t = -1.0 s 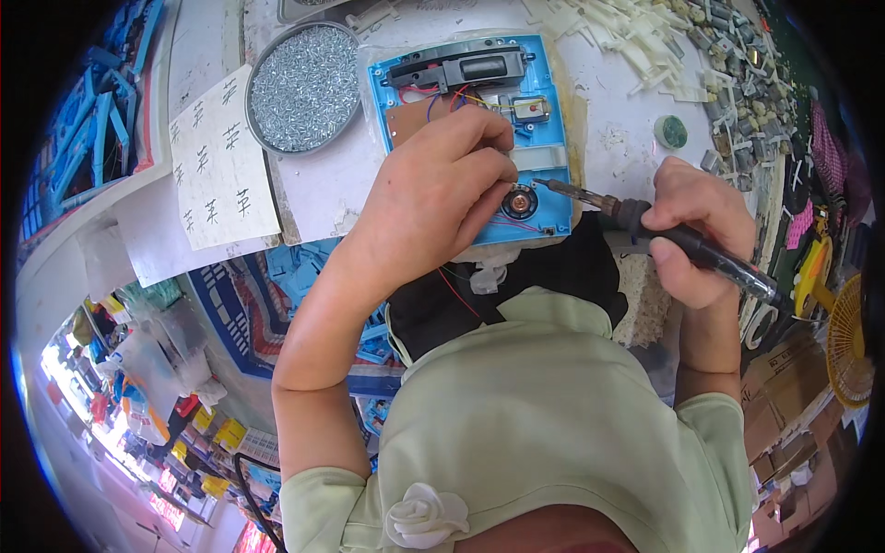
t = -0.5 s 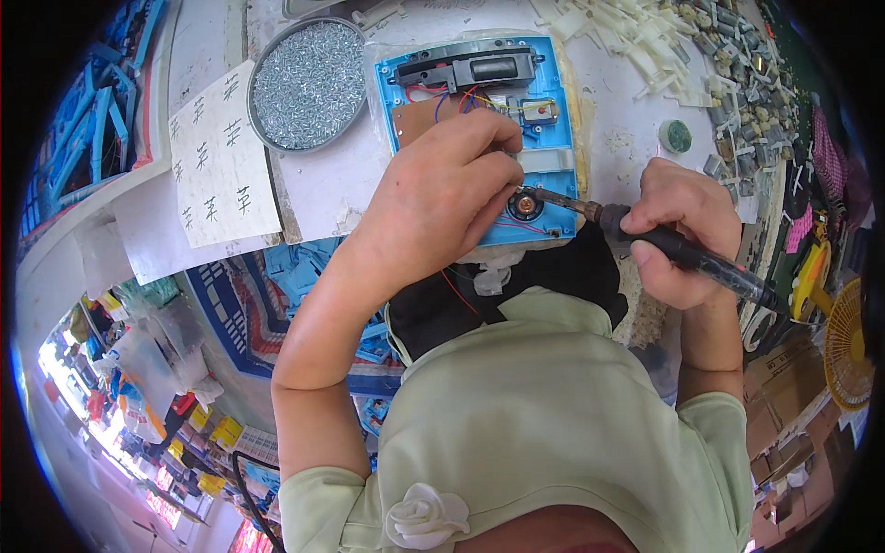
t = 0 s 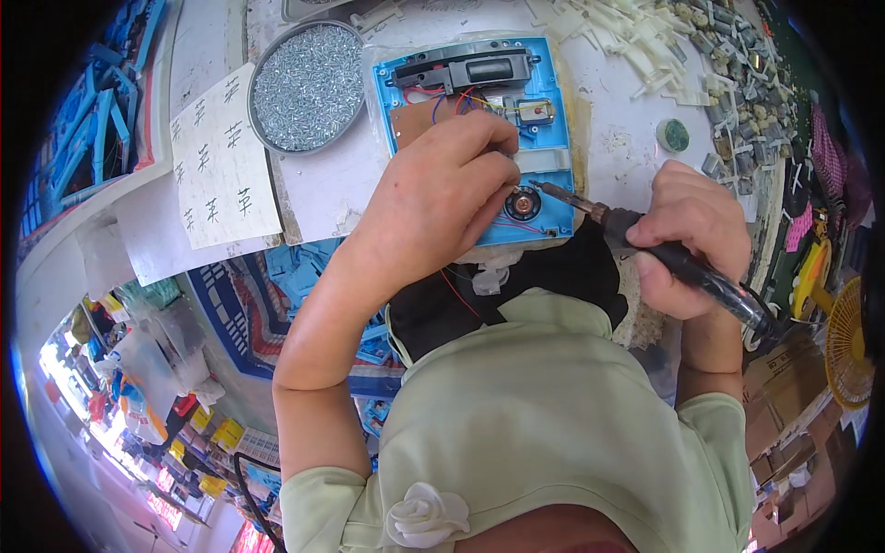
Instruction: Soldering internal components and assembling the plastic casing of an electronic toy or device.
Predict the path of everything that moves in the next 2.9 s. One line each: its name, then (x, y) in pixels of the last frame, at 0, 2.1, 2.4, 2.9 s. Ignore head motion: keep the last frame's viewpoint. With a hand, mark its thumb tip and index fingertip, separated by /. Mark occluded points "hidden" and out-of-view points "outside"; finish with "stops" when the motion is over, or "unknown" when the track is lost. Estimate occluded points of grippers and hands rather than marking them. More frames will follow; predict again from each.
black-handled soldering iron: (636, 232) (744, 238) (823, 290) (824, 205)
left hand: (495, 188)/(511, 175) (499, 193)/(507, 180) (490, 191)/(497, 178) (482, 193)/(488, 171)
right hand: (638, 258)/(644, 231) (750, 259)/(757, 226) (828, 298)/(833, 287) (829, 227)/(827, 212)

